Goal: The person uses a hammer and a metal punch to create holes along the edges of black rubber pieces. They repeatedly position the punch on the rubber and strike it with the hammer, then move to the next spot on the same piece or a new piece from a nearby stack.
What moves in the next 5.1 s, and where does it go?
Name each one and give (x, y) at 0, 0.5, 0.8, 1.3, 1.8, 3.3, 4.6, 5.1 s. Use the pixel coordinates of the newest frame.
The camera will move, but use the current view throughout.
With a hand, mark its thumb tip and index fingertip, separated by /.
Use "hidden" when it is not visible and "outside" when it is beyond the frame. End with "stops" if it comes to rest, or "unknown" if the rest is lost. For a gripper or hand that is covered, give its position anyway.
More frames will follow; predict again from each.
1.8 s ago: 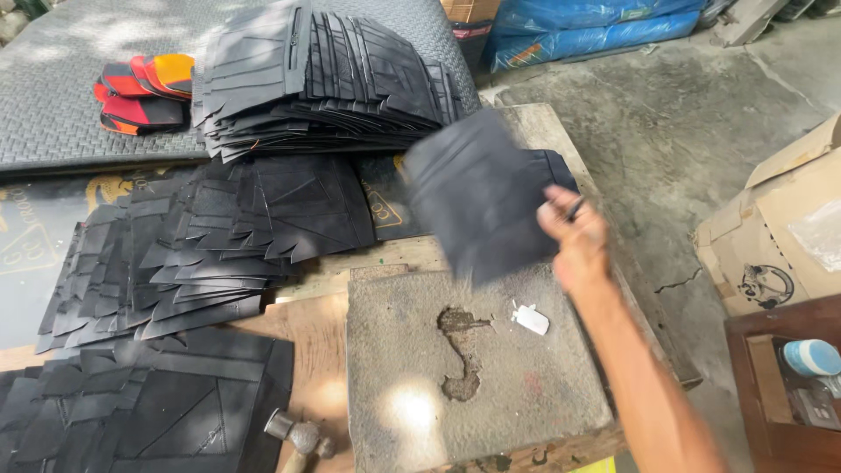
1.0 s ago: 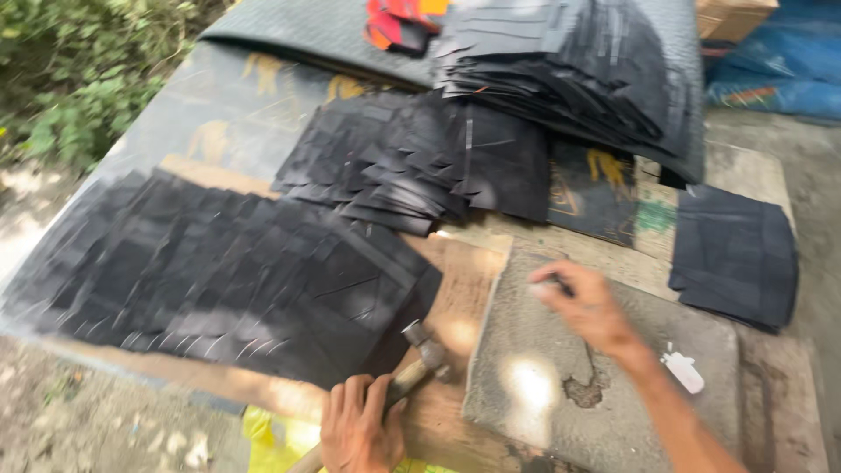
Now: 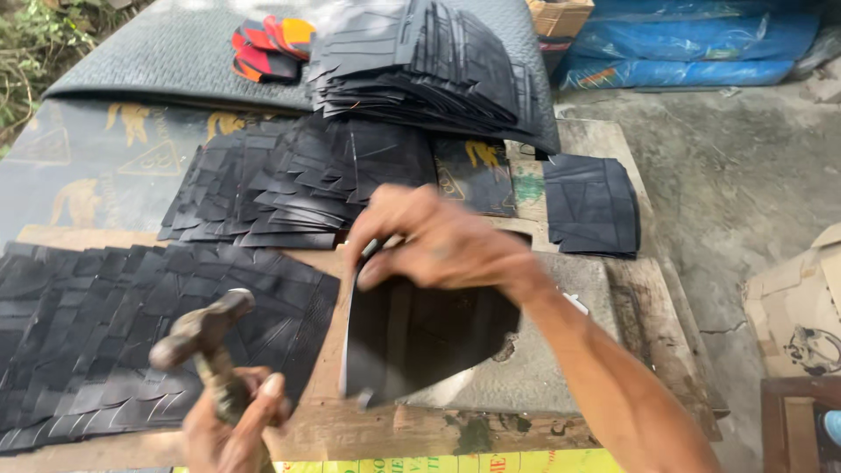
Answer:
ball-peen hammer with wooden handle: (221, 378) (343, 322) (368, 282) (360, 278) (354, 272) (405, 298) (448, 323) (427, 322)
thin metal punch: (389, 243) (507, 303) (551, 325) (504, 319) (485, 311) (465, 308) hidden (492, 323)
black patterned rubber piece: (427, 322) (465, 330) (479, 297) (462, 275) (464, 267) stops
left hand: (274, 384)/(266, 385) (388, 334)/(377, 325) (411, 295)/(388, 290) (403, 284)/(379, 285) (389, 272)/(373, 281) (420, 325)/(396, 311) (443, 341)/(422, 349) (426, 349)/(403, 355)
right hand: (373, 279)/(357, 275) (464, 288)/(447, 287) (531, 331)/(540, 319) (501, 319)/(494, 316) (476, 315)/(473, 315) (455, 318)/(464, 319) (468, 320)/(464, 318) (484, 325)/(484, 329)

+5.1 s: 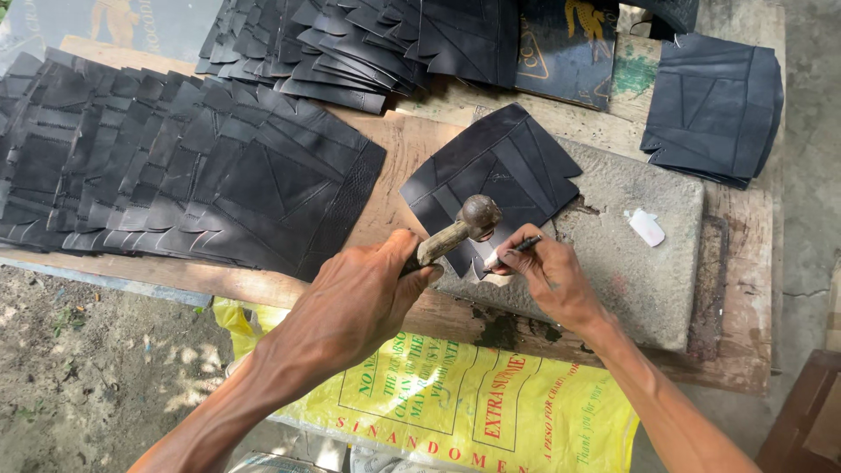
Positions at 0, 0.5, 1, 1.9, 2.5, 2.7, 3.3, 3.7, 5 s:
ball-peen hammer with wooden handle: (438, 244) (439, 245) (443, 247) (454, 257) (468, 254) (453, 250) (448, 242) (448, 244) (459, 243)
left hand: (431, 274)/(405, 277) (430, 276)/(407, 282) (430, 280)/(403, 285) (441, 291)/(417, 290) (451, 280)/(432, 285) (440, 283)/(413, 286) (440, 273)/(407, 278) (438, 277)/(406, 281) (446, 274)/(421, 276)
right hand: (504, 252)/(504, 257) (502, 259)/(493, 261) (496, 262)/(491, 262) (489, 260)/(492, 261) (487, 263)/(487, 262) (491, 256)/(494, 252) (495, 250)/(496, 250) (495, 250)/(497, 252) (496, 248)/(496, 246)

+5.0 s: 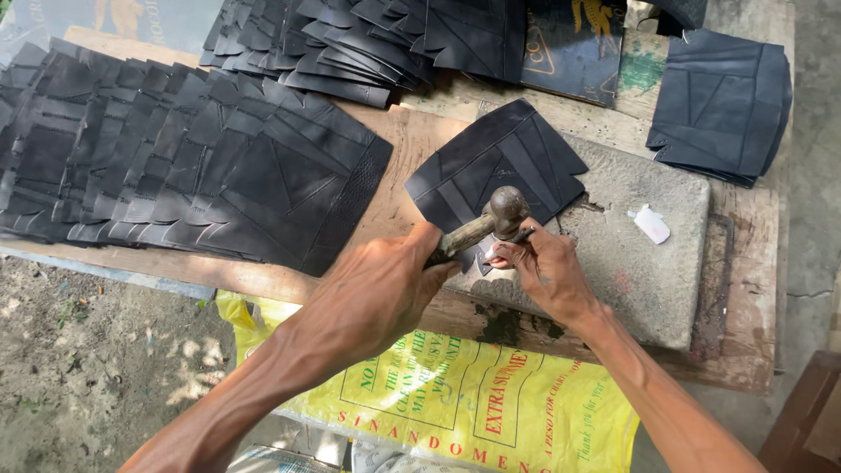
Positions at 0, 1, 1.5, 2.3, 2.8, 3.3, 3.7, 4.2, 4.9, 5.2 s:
ball-peen hammer with wooden handle: (463, 238) (469, 236) (447, 238) (441, 234) (445, 233) (454, 230) (466, 239) (443, 233) (435, 235) (436, 236)
thin metal punch: (514, 239) (504, 247) (500, 239) (492, 236) (491, 240) (488, 239) (491, 242) (494, 245) (488, 247) (485, 248)
left hand: (449, 269)/(423, 270) (465, 267)/(436, 263) (431, 274)/(405, 283) (429, 265)/(399, 270) (430, 267)/(401, 269) (439, 265)/(408, 261) (465, 265)/(433, 255) (429, 266)/(401, 267) (421, 269)/(389, 273) (421, 272)/(388, 273)
right hand: (499, 245)/(498, 242) (494, 254)/(494, 250) (488, 246)/(496, 246) (489, 229)/(480, 222) (480, 236)/(481, 232) (476, 242)/(477, 243) (484, 246)/(484, 252) (482, 244)/(484, 247) (476, 253)/(476, 252) (477, 252)/(475, 253)

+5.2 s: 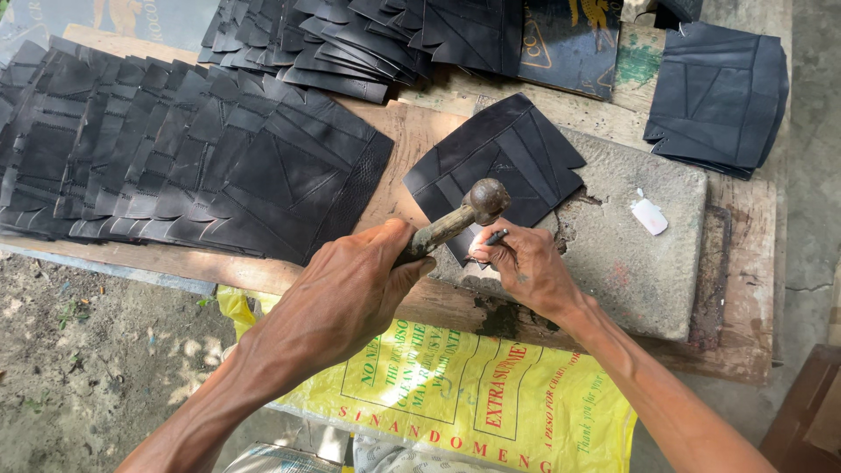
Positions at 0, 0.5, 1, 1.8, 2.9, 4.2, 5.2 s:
ball-peen hammer with wooden handle: (440, 231) (449, 237) (450, 239) (467, 211) (439, 238) (480, 225) (478, 241)
left hand: (426, 267)/(392, 268) (428, 275)/(394, 281) (429, 277)/(398, 279) (462, 274)/(446, 227) (422, 272)/(385, 275) (462, 265)/(447, 254) (475, 270)/(443, 263)
right hand: (482, 248)/(480, 249) (480, 245)/(483, 246) (481, 248)/(481, 247) (484, 244)/(486, 244) (486, 231)/(476, 221) (486, 243)/(490, 246) (484, 251)/(488, 251)

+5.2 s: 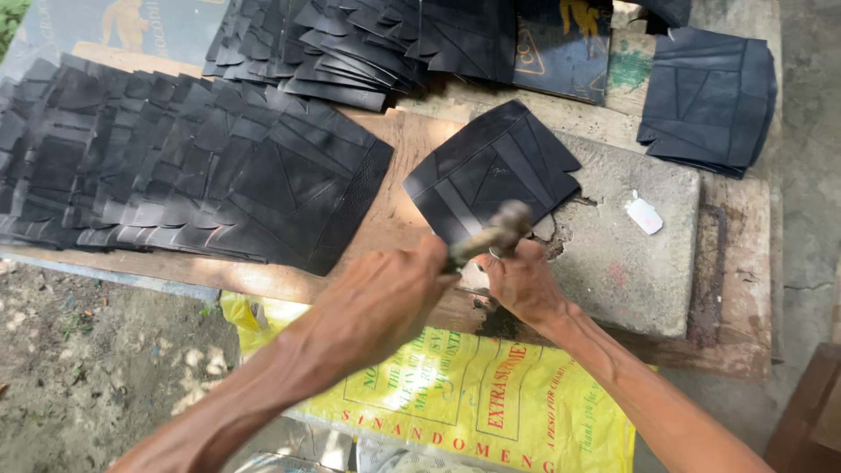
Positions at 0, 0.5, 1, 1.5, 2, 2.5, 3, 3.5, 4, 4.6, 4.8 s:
ball-peen hammer with wooden handle: (470, 246) (447, 235) (446, 238) (496, 215) (416, 234) (400, 166) (417, 110) (422, 102) (375, 138) (350, 231) (348, 245)
thin metal punch: hidden (503, 233) (499, 236) (503, 227) (508, 217) (579, 203) (545, 245) (497, 243) (491, 243) stops
black patterned rubber piece: (491, 177) (491, 177) (491, 177) (491, 177) (491, 177) (470, 187) (439, 189) (445, 176) stops
left hand: (468, 274)/(436, 267) (426, 273)/(393, 274) (427, 276)/(396, 279) (469, 258)/(456, 243) (412, 266)/(392, 269) (413, 196)/(400, 186) (394, 138)/(396, 121) (398, 133)/(402, 114) (378, 173)/(352, 163) (358, 247)/(341, 251) (352, 263)/(337, 269)
right hand: (478, 255)/(481, 256) (494, 231)/(488, 229) (489, 235)/(480, 223) (475, 253)/(482, 248) (506, 209)/(507, 219) (573, 198)/(566, 204) (542, 242)/(533, 239) (485, 247)/(482, 248) (479, 248)/(482, 247) stops

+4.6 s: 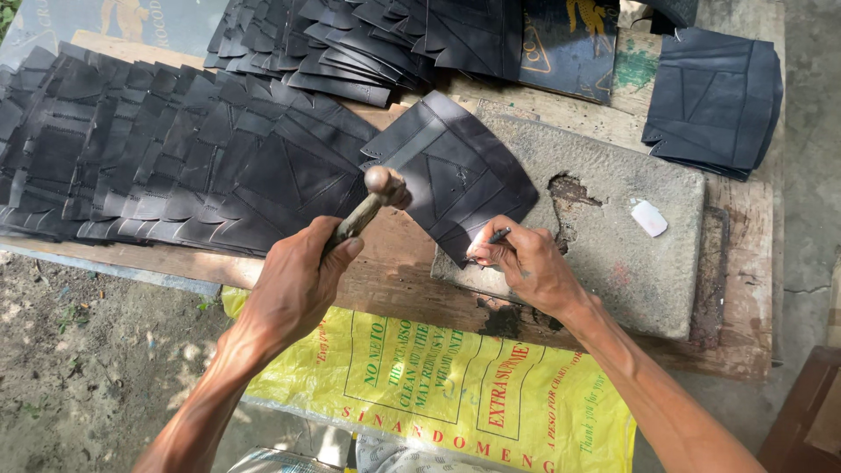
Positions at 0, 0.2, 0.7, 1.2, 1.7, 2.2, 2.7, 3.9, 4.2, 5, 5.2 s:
ball-peen hammer with wooden handle: (353, 223) (351, 238) (375, 237) (446, 234) (443, 233) (441, 232) (458, 227) (444, 233) (478, 218) (449, 230) (451, 233)
thin metal punch: (491, 243) (493, 244) (484, 245) (483, 244) (482, 242) (492, 235) (487, 237) (490, 238) (493, 235) (500, 226) (494, 236)
left hand: (361, 239)/(344, 243) (354, 256)/(339, 263) (381, 258)/(365, 262) (446, 267)/(434, 235) (434, 261)/(399, 270) (433, 258)/(399, 261) (451, 257)/(422, 253) (431, 261)/(399, 270) (462, 257)/(443, 237) (436, 258)/(399, 265) (436, 261)/(401, 267)
right hand: (478, 245)/(482, 247) (479, 245)/(484, 247) (473, 252)/(475, 251) (473, 249)/(476, 245) (474, 251)/(477, 247) (485, 237)/(481, 232) (478, 244)/(482, 244) (485, 233)/(480, 234) (481, 242)/(480, 240) (489, 226)/(484, 225) (488, 227)/(485, 226)

